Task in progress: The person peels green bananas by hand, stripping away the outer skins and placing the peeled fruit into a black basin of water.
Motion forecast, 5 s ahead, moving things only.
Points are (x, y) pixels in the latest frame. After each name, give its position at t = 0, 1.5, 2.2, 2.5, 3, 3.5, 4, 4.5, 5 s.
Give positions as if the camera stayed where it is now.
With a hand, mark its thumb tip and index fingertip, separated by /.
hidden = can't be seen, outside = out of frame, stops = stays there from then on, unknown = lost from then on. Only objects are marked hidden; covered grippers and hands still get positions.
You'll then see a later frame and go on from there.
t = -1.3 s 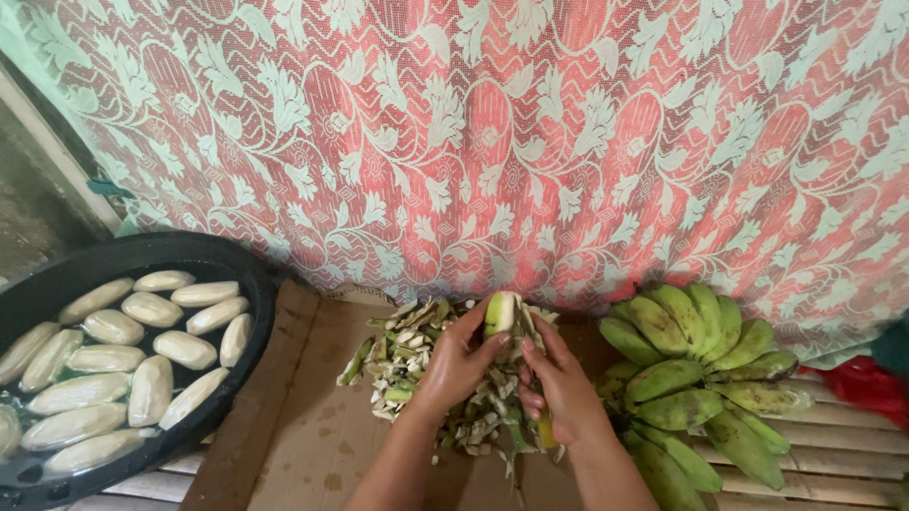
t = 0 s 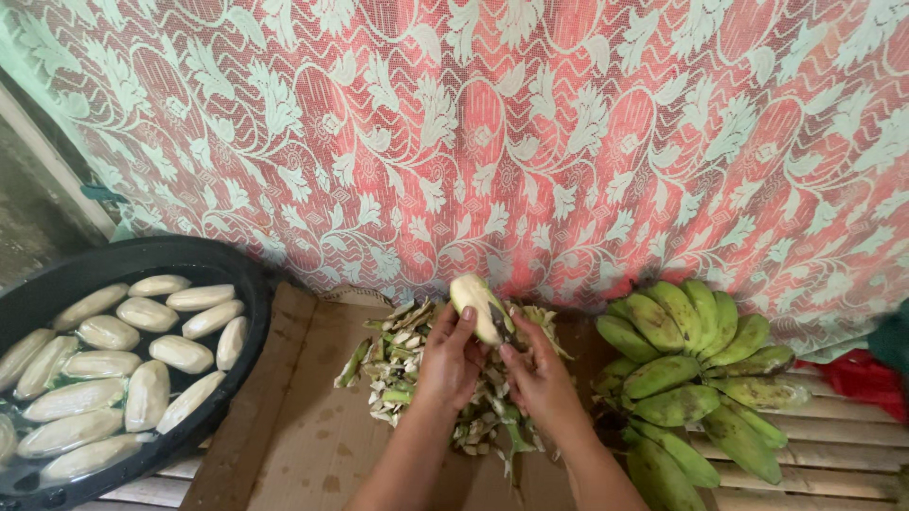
partly peeled banana: (480, 308) (478, 331) (494, 331) (455, 306) (476, 305) (481, 311) (479, 314) (471, 312) (468, 310)
yellow-handled knife: (518, 358) (533, 385) (545, 373) (555, 358) (516, 367) (538, 377) (513, 365) (528, 384) (501, 363)
left hand: (465, 307)/(474, 292) (467, 336)/(476, 307) (489, 344)/(497, 317) (443, 313)/(462, 293) (459, 311)/(470, 291) (464, 314)/(471, 288) (478, 319)/(474, 286) (467, 313)/(472, 284) (457, 309)/(463, 286)
right hand: (500, 354)/(511, 316) (526, 355)/(506, 337) (539, 339)/(528, 341) (554, 329)/(536, 317) (501, 361)/(512, 311) (528, 349)/(520, 319) (500, 363)/(505, 324) (517, 350)/(510, 329) (486, 371)/(497, 325)

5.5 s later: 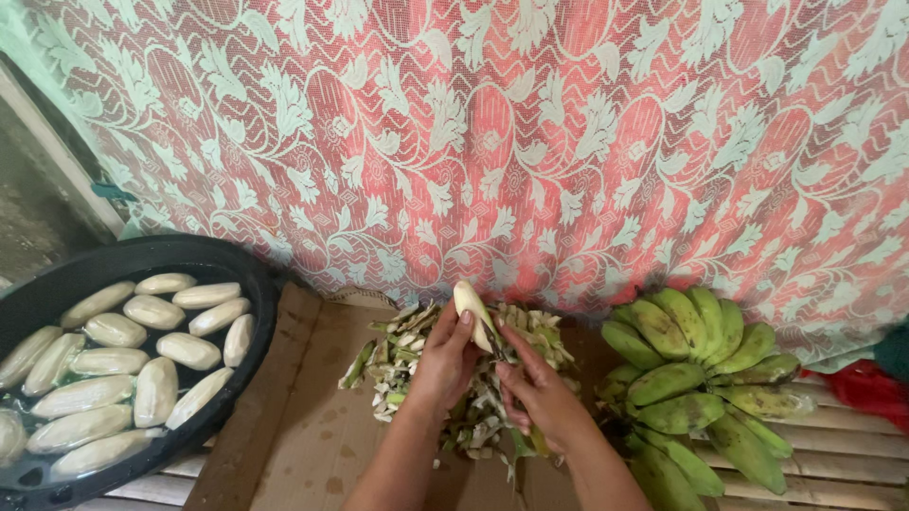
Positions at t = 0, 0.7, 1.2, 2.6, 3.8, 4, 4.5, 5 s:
partly peeled banana: (473, 314) (480, 318) (482, 322) (470, 309) (489, 323) (486, 324) (499, 335) (501, 333)
yellow-handled knife: (513, 375) (521, 383) (530, 379) (509, 367) (535, 374) (533, 375) (547, 379) (535, 378)
left hand: (466, 313)/(474, 291) (482, 326)/(469, 294) (492, 332)/(480, 292) (456, 304)/(469, 288) (483, 319)/(481, 297) (482, 318)/(489, 302) (498, 335)/(495, 304) (508, 340)/(504, 308)
right hand: (499, 368)/(501, 328) (508, 360)/(506, 330) (517, 358)/(515, 328) (496, 375)/(514, 322) (521, 356)/(521, 329) (517, 363)/(515, 333) (534, 355)/(525, 330) (524, 350)/(526, 324)

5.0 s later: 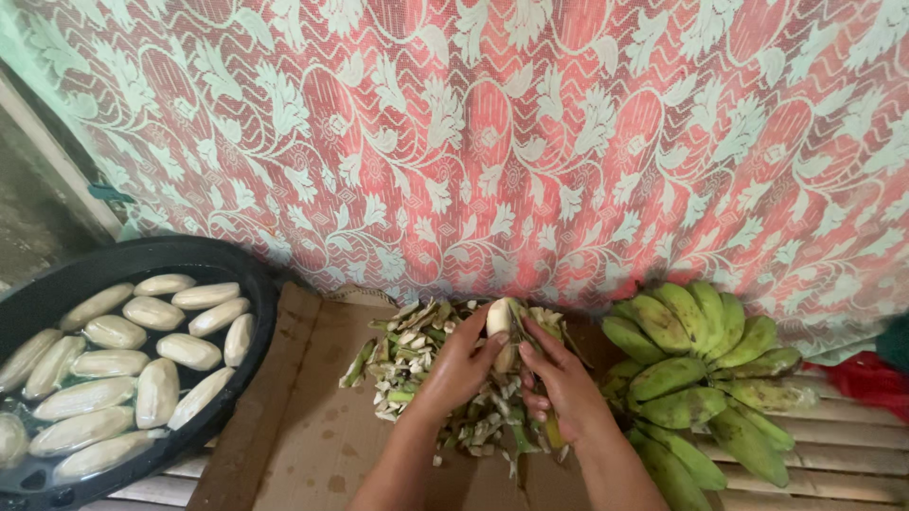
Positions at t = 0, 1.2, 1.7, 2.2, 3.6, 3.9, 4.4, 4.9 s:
partly peeled banana: (501, 329) (483, 311) (506, 318) (467, 306) (495, 334) (495, 348) (488, 366) (471, 319)
yellow-handled knife: (535, 375) (520, 372) (549, 360) (512, 358) (535, 352) (556, 355) (554, 389) (548, 367)
left hand: (509, 336)/(504, 304) (483, 319)/(477, 287) (504, 329)/(492, 289) (462, 313)/(456, 291) (482, 327)/(503, 299) (482, 337)/(513, 310) (483, 353)/(501, 333) (462, 307)/(492, 301)
right hand: (525, 346)/(526, 320) (507, 363)/(518, 321) (545, 337)/(540, 318) (497, 370)/(513, 317) (522, 366)/(533, 311) (541, 354)/(550, 315) (544, 375)/(524, 352) (527, 353)/(529, 323)

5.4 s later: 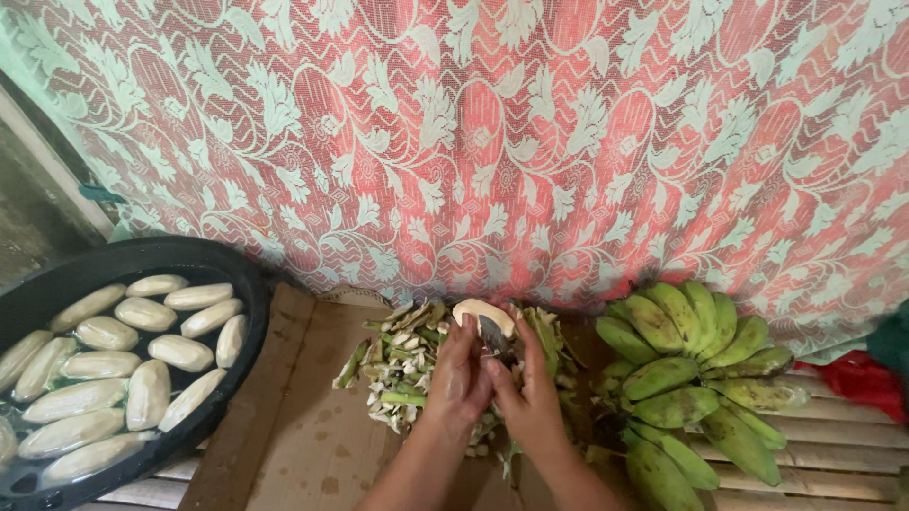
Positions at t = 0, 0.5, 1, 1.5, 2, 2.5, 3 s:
partly peeled banana: (483, 317) (491, 321) (481, 317) (485, 324) (497, 345) stops
yellow-handled knife: (507, 361) (522, 349) (518, 351) (512, 358) (539, 348) (526, 362) (545, 349)
left hand: (465, 316)/(481, 305) (474, 318)/(488, 306) (462, 312)/(480, 299) (462, 310)/(489, 299) (491, 330)/(512, 309) (478, 321)/(503, 305) (482, 321)/(508, 312)
right hand: (492, 365)/(517, 318) (512, 349)/(519, 318) (508, 354)/(513, 320) (498, 375)/(514, 314) (528, 358)/(543, 308) (525, 365)/(534, 313) (530, 354)/(534, 312)

